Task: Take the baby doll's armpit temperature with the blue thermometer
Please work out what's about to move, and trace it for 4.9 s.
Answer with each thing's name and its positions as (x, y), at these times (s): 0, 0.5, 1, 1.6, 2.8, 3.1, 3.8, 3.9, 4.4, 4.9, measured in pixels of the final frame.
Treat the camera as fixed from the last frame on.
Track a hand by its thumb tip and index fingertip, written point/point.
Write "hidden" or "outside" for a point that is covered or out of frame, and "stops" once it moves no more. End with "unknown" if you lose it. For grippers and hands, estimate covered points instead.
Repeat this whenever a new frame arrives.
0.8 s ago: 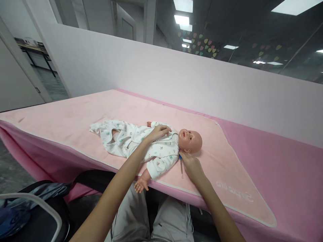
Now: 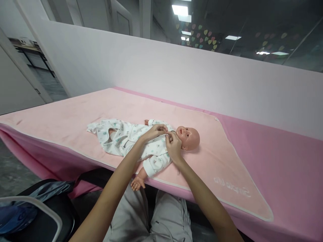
left hand: (168, 133)/(168, 133) (166, 134)/(167, 132) (166, 137)/(167, 134) (166, 136)/(167, 134) (166, 134)/(168, 131) (155, 133)/(156, 133) (153, 142)/(155, 139) stops
right hand: (168, 136)/(165, 134) (167, 137)/(166, 134) (168, 137)/(166, 136) (170, 136)/(165, 136) (171, 138)/(167, 135) (171, 137)/(167, 133) (157, 138)/(154, 137) stops

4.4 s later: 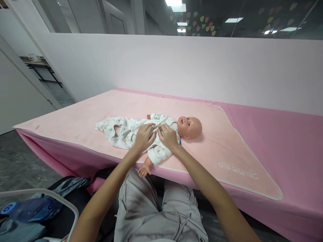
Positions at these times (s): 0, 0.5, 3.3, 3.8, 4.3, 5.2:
left hand: (155, 132)/(157, 129) (155, 132)/(157, 130) (152, 141)/(155, 130) (153, 139)/(154, 130) (144, 136)/(145, 133) (142, 135)/(145, 132)
right hand: (159, 129)/(158, 129) (158, 129)/(157, 129) (180, 117)/(179, 116) unknown

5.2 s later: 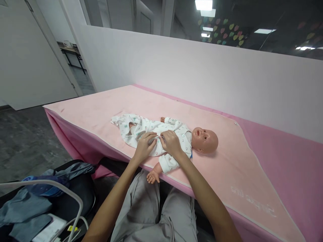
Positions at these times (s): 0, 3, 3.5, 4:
blue thermometer: (192, 157) (192, 157) (192, 157) (196, 163)
right hand: (160, 137)/(160, 137) (191, 170)/(192, 168) (191, 170)/(192, 168) (198, 172)/(195, 170)

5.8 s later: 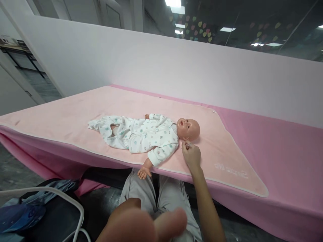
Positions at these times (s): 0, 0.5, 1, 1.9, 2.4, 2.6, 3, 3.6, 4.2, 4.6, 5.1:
blue thermometer: (184, 145) (184, 144) (225, 138) (182, 151) hidden hidden hidden (180, 145) stops
right hand: (185, 143)/(183, 148) (185, 143)/(183, 149) (212, 130)/(201, 142) (186, 147)/(177, 141) (167, 128)/(163, 122) (168, 129)/(164, 123) (168, 128)/(165, 125) (167, 132)/(160, 128) (158, 133)/(156, 131) (157, 133)/(157, 131) (156, 133)/(155, 134)

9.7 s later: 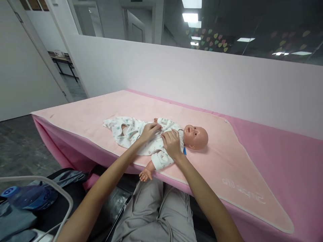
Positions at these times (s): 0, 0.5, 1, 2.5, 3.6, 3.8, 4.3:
blue thermometer: (185, 152) (185, 152) (185, 152) (198, 145) hidden hidden hidden
left hand: (160, 125)/(163, 130) (151, 137)/(152, 137) (151, 135)/(152, 135) (169, 124)/(170, 129) (171, 120)/(169, 124) (169, 120)/(166, 123) (171, 120)/(166, 126)
right hand: (163, 136)/(161, 136) (164, 135)/(162, 136) (163, 136)/(162, 137) (206, 153)/(203, 153) (175, 128)/(172, 128) (174, 131)/(171, 133) (193, 126)/(191, 129)

